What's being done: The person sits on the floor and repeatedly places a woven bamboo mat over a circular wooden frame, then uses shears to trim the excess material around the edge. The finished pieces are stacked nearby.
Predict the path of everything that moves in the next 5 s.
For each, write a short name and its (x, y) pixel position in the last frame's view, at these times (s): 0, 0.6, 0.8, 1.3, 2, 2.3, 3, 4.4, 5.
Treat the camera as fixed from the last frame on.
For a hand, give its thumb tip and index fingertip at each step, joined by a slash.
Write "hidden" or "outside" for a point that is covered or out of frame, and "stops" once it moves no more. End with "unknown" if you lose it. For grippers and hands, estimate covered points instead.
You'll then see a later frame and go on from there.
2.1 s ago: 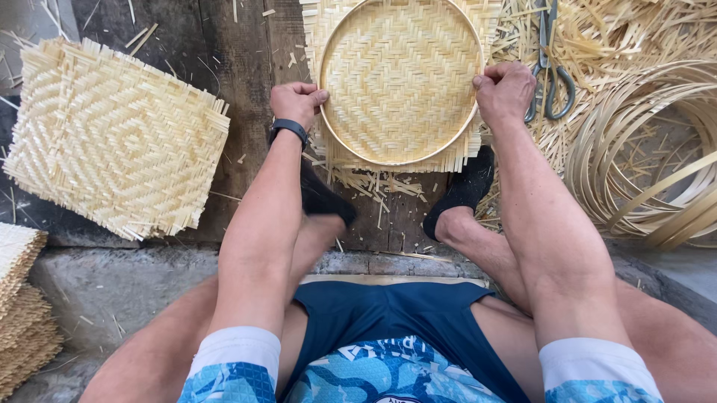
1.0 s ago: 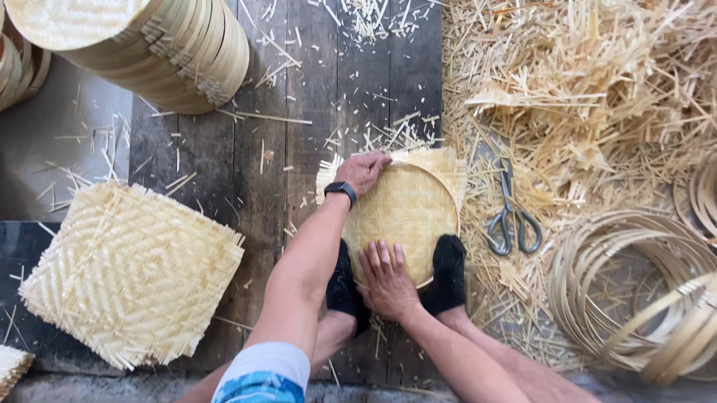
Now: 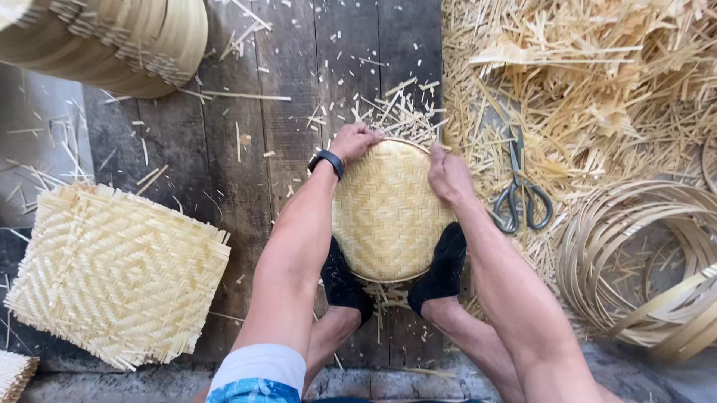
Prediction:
round wooden mold: hidden hidden hidden hidden hidden (410, 230) (406, 246) (398, 231) (398, 232)
metal shears: (518, 179) (518, 179) (518, 179) (518, 179) (518, 179) (518, 179) (518, 179) (486, 224) (459, 200)
woven bamboo mat: (390, 210) (390, 218) (392, 219) (394, 200) (406, 210) (409, 224) (404, 242) (396, 229) (396, 231)
thin bamboo hoop: (390, 210) (390, 218) (392, 219) (394, 201) (406, 207) (410, 227) (404, 244) (396, 229) (396, 231)
left hand: (382, 134)/(369, 143) (345, 149)/(338, 167) (326, 151)/(333, 157) (272, 196)/(282, 200) (294, 210)/(314, 222) (296, 208)/(334, 208) (385, 260)/(364, 227) (430, 254)/(419, 209) (423, 268)/(428, 219)
right hand: (434, 145)/(433, 181) (436, 151)/(437, 172) (456, 162)/(457, 172) (581, 246)/(584, 242) (495, 239)/(484, 227) (509, 213)/(476, 213) (421, 249)/(423, 213) (494, 232)/(508, 226) (470, 214)/(494, 203)

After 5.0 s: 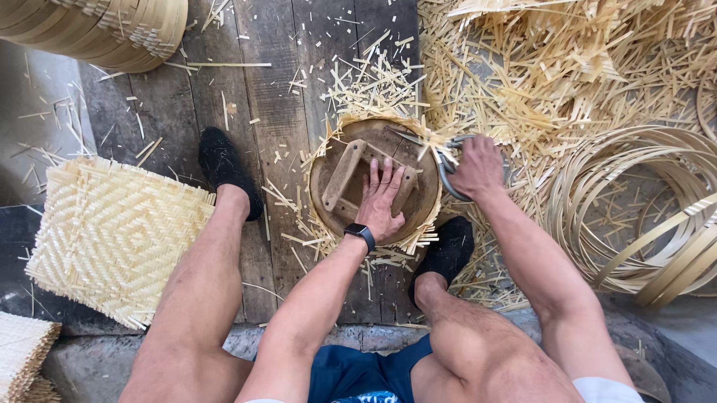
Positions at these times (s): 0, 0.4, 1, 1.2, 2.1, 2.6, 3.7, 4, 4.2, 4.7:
round wooden mold: (374, 181) (375, 182) (372, 184) (373, 185) (369, 189) (355, 190) (358, 190) (354, 193) (360, 192) (360, 188)
metal shears: (439, 150) (437, 141) (441, 142) (456, 149) (462, 142) (429, 146) (420, 149) (428, 154) (422, 147) (433, 145)
woven bamboo mat: (374, 181) (375, 182) (371, 184) (373, 185) (369, 190) (355, 190) (358, 190) (355, 193) (360, 192) (360, 188)
thin bamboo hoop: (374, 181) (375, 182) (371, 184) (373, 185) (369, 190) (355, 190) (358, 190) (355, 193) (360, 192) (360, 188)
left hand: (401, 216)/(401, 165) (390, 223)/(407, 178) (413, 202)/(378, 163) (408, 214)/(385, 168) (382, 238)/(389, 186) (382, 200)/(342, 155) (376, 240)/(391, 185) (404, 194)/(362, 174) (409, 204)/(372, 170) (394, 231)/(381, 181)
right hand: (450, 163)/(474, 151) (453, 155)/(474, 145) (456, 151)/(471, 146) (463, 158)/(483, 148) (466, 155)/(487, 150) (448, 159)/(464, 147) (432, 163)/(452, 149) (438, 171)/(458, 149) (440, 162)/(455, 146) (458, 152)/(466, 146)

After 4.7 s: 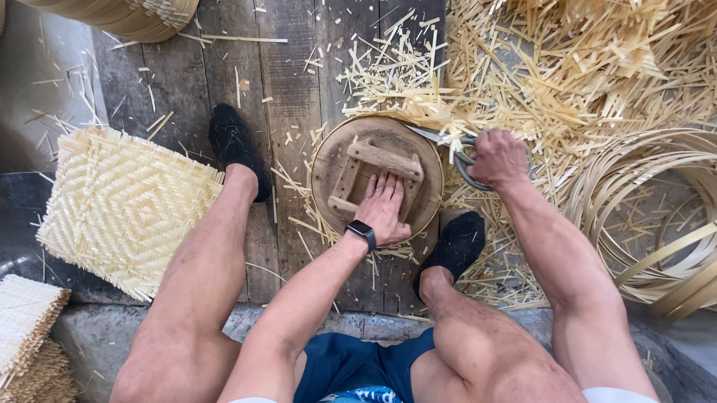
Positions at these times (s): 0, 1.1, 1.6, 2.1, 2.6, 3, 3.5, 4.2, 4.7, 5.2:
round wooden mold: (375, 180) (381, 180) (387, 182) (378, 178) (389, 167) (382, 158) (389, 156) (399, 172) (377, 162) (377, 162)
metal shears: (454, 141) (514, 118) (529, 129) stops
woven bamboo mat: (375, 180) hidden hidden hidden hidden hidden (379, 136) (341, 127) (359, 154) outside
thin bamboo hoop: (375, 180) (380, 181) (385, 185) (378, 180) (391, 166) (383, 158) (382, 138) (341, 127) (359, 154) outside
left hand: (407, 226)/(397, 174) (381, 232)/(401, 199) (413, 124)/(405, 117) (338, 140)/(330, 142) (335, 190)/(328, 183) (363, 220)/(358, 218) (353, 210)/(332, 185) (242, 113)/(267, 137) (412, 184)/(390, 147) (262, 96)/(272, 85)
right hand: (479, 150)/(487, 144) (510, 139)/(528, 148) (438, 174)/(443, 173) (434, 195)/(438, 194) (449, 184)/(455, 176) (440, 186)/(444, 189) (410, 151)/(385, 143) (462, 184)/(423, 187) (436, 214)/(441, 221) (443, 209)/(448, 216)

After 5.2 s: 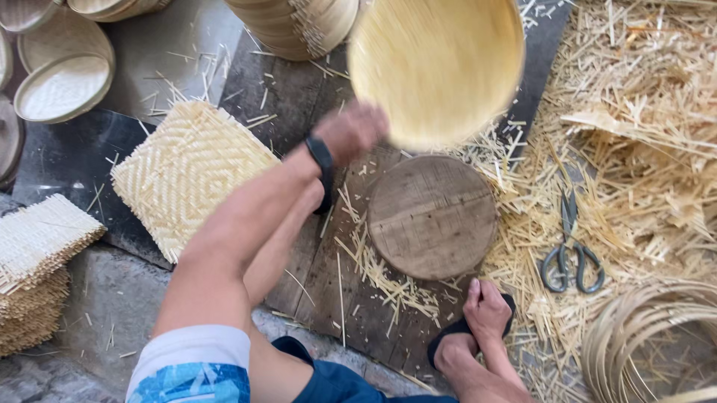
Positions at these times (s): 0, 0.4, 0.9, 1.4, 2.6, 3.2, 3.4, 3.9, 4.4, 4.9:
woven bamboo mat: (437, 62) outside outside outside hidden hidden hidden hidden hidden hidden
thin bamboo hoop: (437, 62) outside outside outside hidden hidden hidden hidden hidden hidden
woven bamboo mat: (193, 177) (193, 177) (193, 177) (200, 194) (446, 221) (479, 212) (480, 232) (441, 218) (434, 202) (435, 225)
left hand: (369, 128)/(381, 123) outside outside (269, 235)/(241, 202) (382, 211)/(363, 196) (429, 254)/(428, 253) (451, 280)/(451, 277) (380, 217)/(373, 209) (378, 198)/(368, 185) (380, 186)/(334, 158)
right hand: (476, 280)/(477, 289) (473, 277)/(476, 286) (475, 277)/(478, 282) (472, 276)/(477, 286) (499, 256)/(504, 249) (432, 256)/(446, 224) (431, 258)/(447, 225) (452, 253)/(466, 224) outside outside

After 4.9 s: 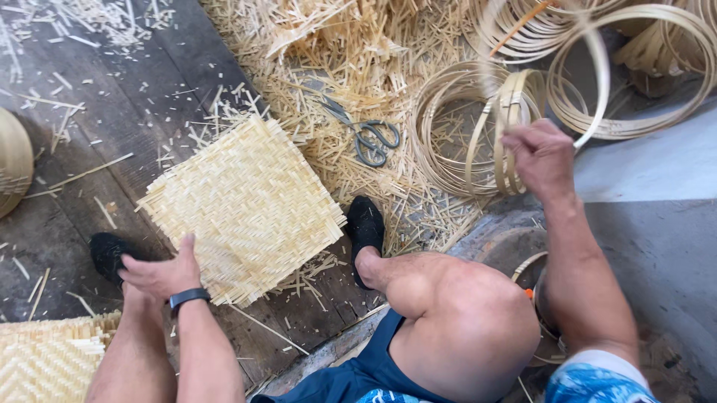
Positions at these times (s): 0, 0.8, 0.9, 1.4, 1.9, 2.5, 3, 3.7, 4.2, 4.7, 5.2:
woven bamboo mat: (243, 209) (243, 209) (243, 209) (243, 209) (243, 209) (243, 209) (243, 209) (253, 198) (259, 203) (273, 211) (274, 211)
thin bamboo hoop: (543, 69) (250, 172) (257, 182) (248, 198) (271, 206) (273, 200) (277, 205) (274, 201) (275, 207) (281, 213) (281, 213)
left hand: (190, 236)/(119, 259) (145, 242)/(161, 233) (146, 243)/(162, 254) (163, 263)/(163, 252) (216, 260)/(203, 257) (221, 251)/(213, 249) (223, 252)/(216, 252) (212, 159)/(211, 160) (211, 155)/(220, 172) (223, 158)/(226, 173) (172, 175)/(172, 169)
right hand: (504, 140)/(506, 132) (301, 104)/(308, 137) (305, 104)/(321, 138) (302, 171)/(302, 159) (313, 177)/(311, 168) (314, 170)/(316, 165) (315, 172)/(317, 167) (265, 271)/(243, 249) (226, 151)/(240, 159) (263, 141)/(280, 161) (196, 176)/(227, 186)

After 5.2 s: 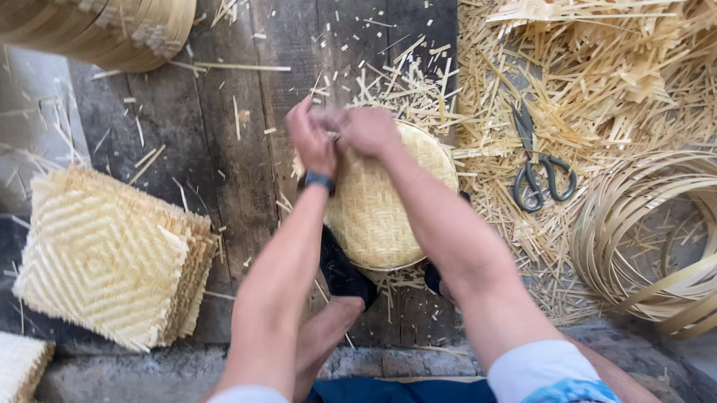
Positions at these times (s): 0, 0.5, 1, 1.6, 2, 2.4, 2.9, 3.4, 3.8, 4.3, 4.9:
round wooden mold: hidden hidden hidden hidden (403, 181) (399, 182) (403, 179) (415, 175) (381, 193) (388, 186) (387, 196)
metal shears: (533, 156) (533, 156) (533, 156) (533, 156) (533, 156) (533, 156) (533, 156) (533, 156) (499, 149) (531, 175) (477, 196)
woven bamboo mat: (387, 195) (387, 187) (375, 174) (375, 186) (400, 177) (396, 181) (400, 177) (414, 175) (381, 191) (388, 183) (387, 193)
thin bamboo hoop: (388, 196) (388, 189) (375, 175) (375, 188) (401, 183) (398, 182) (402, 178) (414, 175) (380, 193) (387, 185) (387, 195)
left hand: (313, 112)/(309, 96) (310, 142)/(315, 164) (272, 182)/(272, 188) (307, 146)/(308, 154) (266, 133)/(306, 134) (342, 153)/(308, 147) (373, 186)/(339, 153) (397, 178)/(369, 146) (428, 193)/(384, 148) (423, 209)/(406, 160) (421, 225)/(421, 173)
right hand: (332, 119)/(355, 145) (318, 129)/(335, 110) (576, 241)/(580, 227) (431, 206)/(442, 199) (539, 153)/(492, 150) (469, 164)/(501, 139) (432, 169)/(408, 128) (486, 175)/(488, 157) (496, 194)/(521, 173) (525, 191)/(537, 196) (477, 217)/(500, 212)

